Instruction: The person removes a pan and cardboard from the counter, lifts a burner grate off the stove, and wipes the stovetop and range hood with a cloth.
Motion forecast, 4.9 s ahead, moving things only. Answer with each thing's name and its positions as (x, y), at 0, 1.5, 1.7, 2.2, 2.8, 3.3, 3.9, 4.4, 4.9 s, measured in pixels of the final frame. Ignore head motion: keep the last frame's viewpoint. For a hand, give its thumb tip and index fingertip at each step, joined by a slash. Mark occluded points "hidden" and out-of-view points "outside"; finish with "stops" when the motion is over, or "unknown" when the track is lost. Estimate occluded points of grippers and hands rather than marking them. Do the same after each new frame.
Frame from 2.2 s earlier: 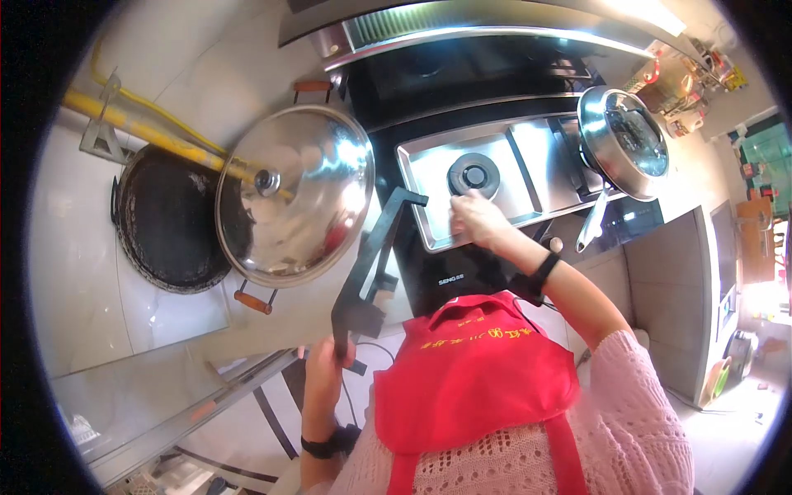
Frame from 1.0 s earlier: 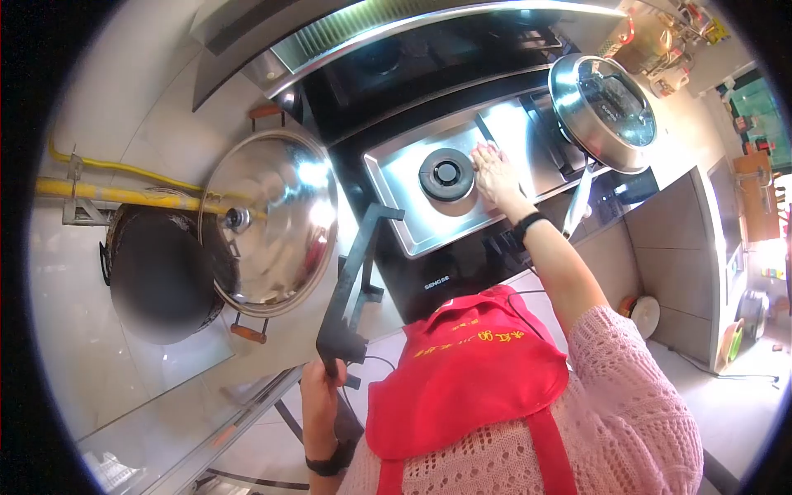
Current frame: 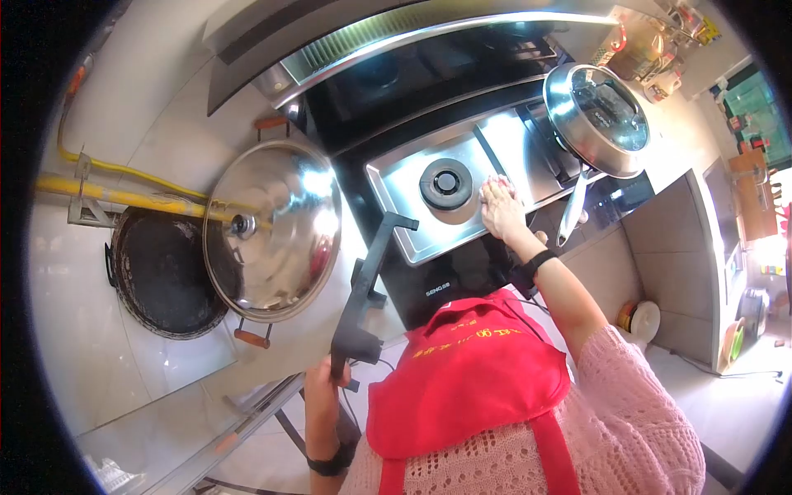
black burner grate: (368, 297) (364, 290) (361, 290) (353, 291) stops
pink cleaning cloth: (495, 188) (401, 173) (413, 158) (462, 145) (379, 170) (400, 195) (479, 170) (396, 148) (387, 180)
left hand: (322, 355)/(343, 375) (339, 356)/(354, 375) stops
right hand: (485, 206)/(486, 184) (409, 175)/(410, 165) (422, 162)/(419, 152) (460, 151)/(465, 144) (391, 180)/(387, 177) (407, 190)/(403, 194) (472, 172)/(473, 170) (394, 142)/(393, 134) (386, 182)/(382, 175)

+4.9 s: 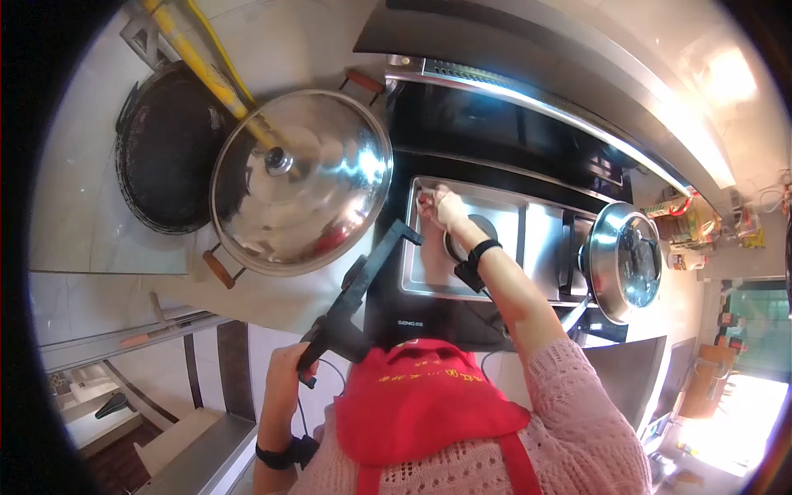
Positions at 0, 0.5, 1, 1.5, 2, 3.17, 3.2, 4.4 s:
black burner grate: (353, 297) (351, 292) (370, 303) (371, 303) (376, 298) (371, 298) (371, 296) (372, 305)
pink cleaning cloth: (427, 203) (493, 206) (511, 233) (511, 270) (495, 270) (444, 293) (449, 292) (494, 280)
left hand: (305, 349)/(311, 372) (309, 350)/(312, 370) (320, 354)/(320, 376) (306, 336)/(311, 362) (309, 333)/(316, 360) (306, 332)/(313, 358) (305, 332)/(313, 358) (307, 341)/(312, 363)
right hand: (425, 204)/(425, 196) (494, 205)/(490, 200) (512, 225)/(516, 230) (514, 255)/(519, 255) (496, 269)/(491, 274) (455, 297)/(447, 289) (457, 295)/(449, 288) (488, 283)/(490, 281)

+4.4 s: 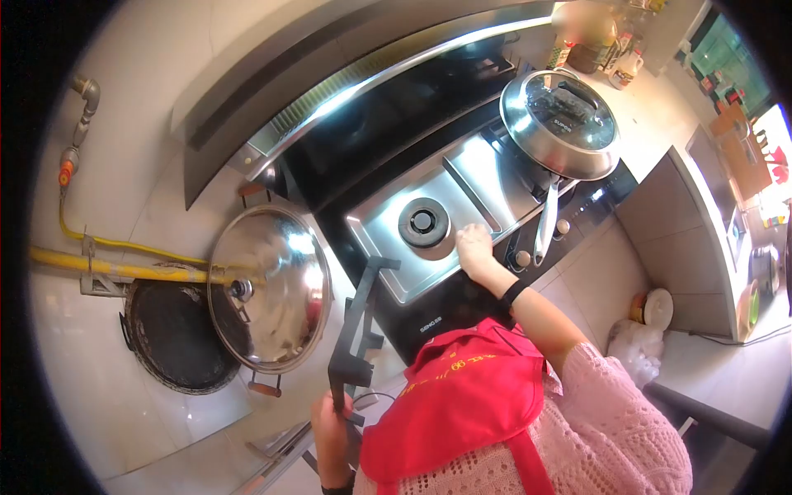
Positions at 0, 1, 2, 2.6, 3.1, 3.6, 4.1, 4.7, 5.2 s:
black burner grate: (359, 337) (357, 328) (351, 326) (357, 331) (344, 332) (352, 338) (350, 343) (347, 337) (348, 336)
pink cleaning cloth: (467, 238) (432, 175) (475, 232) (434, 267) (428, 277) (381, 281) (340, 218) (451, 139) (326, 216)
right hand: (463, 244)/(465, 240) (432, 182)/(426, 178) (472, 249)/(472, 237) (438, 283)/(437, 279) (429, 290)/(429, 285) (379, 289)/(380, 279) (348, 229)/(342, 226) (444, 138)/(452, 143) (329, 231)/(324, 222)

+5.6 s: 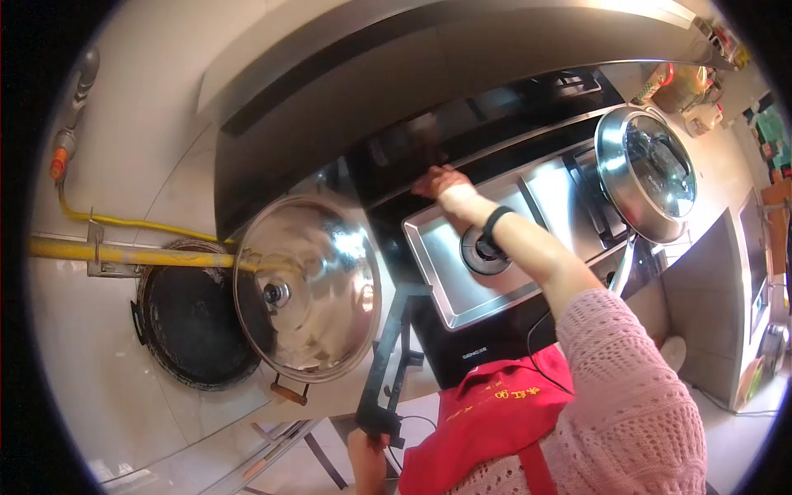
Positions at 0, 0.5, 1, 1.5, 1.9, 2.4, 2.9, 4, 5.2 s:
black burner grate: (391, 364) (400, 361) (389, 366) (393, 355) (399, 358) (406, 352) (406, 350) (415, 339) (404, 357)
pink cleaning cloth: (429, 183) (512, 150) (372, 215) (429, 182) (545, 137) (455, 171) (542, 140) (573, 131) (375, 211)
left hand: (378, 430)/(380, 430) (384, 430)/(389, 439) (369, 426)/(385, 437) (385, 427)/(389, 429) (385, 430)/(386, 424) (383, 421)/(391, 421) (383, 421)/(382, 411) (394, 409)/(396, 400) (388, 428)/(392, 413)
right hand: (435, 197)/(417, 189) (508, 167)/(503, 147) (377, 238)/(371, 228) (448, 196)/(451, 199) (535, 142)/(529, 138) (454, 177)/(454, 169) (534, 137)/(545, 132) (560, 131)/(568, 126) (381, 222)/(372, 206)

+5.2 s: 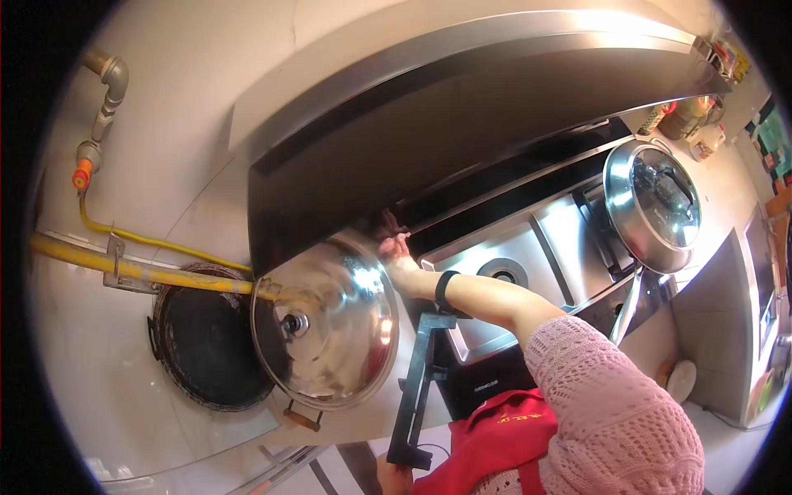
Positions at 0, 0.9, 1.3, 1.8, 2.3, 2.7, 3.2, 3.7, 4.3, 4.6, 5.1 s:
black burner grate: (418, 389) (428, 380) (444, 334) (496, 275) (501, 286) stops
pink cleaning cloth: (392, 247) (571, 194) (561, 203) (718, 364) (715, 388) (732, 370) (735, 346) (748, 206) (722, 298) (671, 373) (588, 393)
left hand: (399, 456)/(404, 442) (418, 448)/(424, 449) (421, 422)/(437, 437) (495, 333)/(494, 334) (521, 323)/(514, 334) (524, 322)/(520, 329) (513, 328)/(502, 324) (532, 360)/(525, 355) (657, 369)/(657, 358) (669, 396)/(664, 364) (535, 380)/(535, 377)
right hand: (398, 258)/(389, 242) (560, 200)/(561, 199) (559, 209)/(565, 214) (740, 358)/(736, 338) (735, 383)/(729, 367) (746, 363)/(741, 352) (751, 338)/(739, 330) (760, 207)/(752, 211) (748, 273)/(728, 268) (682, 390)/(674, 344) (627, 391)/(616, 371)

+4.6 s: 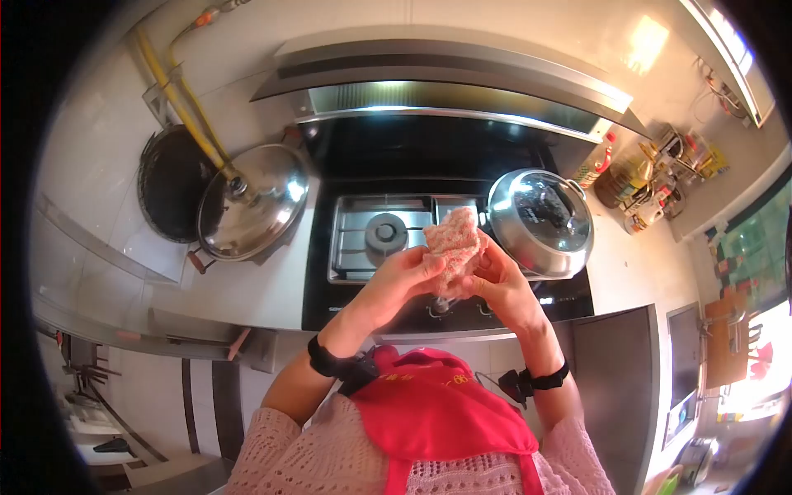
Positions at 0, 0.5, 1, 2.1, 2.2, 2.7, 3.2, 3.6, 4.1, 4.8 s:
pink cleaning cloth: (453, 251) (386, 268) (427, 246) (576, 325) (555, 344) (511, 332) (536, 328) (510, 268) (487, 265) (470, 258)
left hand: (438, 254)/(454, 254) (347, 229)/(351, 235) (425, 295)/(439, 280) (352, 276)/(354, 272) (365, 281)/(366, 278) (387, 288)/(391, 284) (376, 282)/(378, 279) (384, 271)/(388, 265) (282, 266)/(279, 263) (258, 291)/(245, 301)
right hand: (466, 276)/(463, 233) (419, 277)/(416, 260) (440, 254)/(417, 238) (549, 313)/(566, 290) (546, 332)/(543, 318) (522, 333)/(529, 304) (533, 321)/(537, 301) (541, 247)/(507, 227) (512, 237)/(477, 221) (454, 272)/(442, 242)

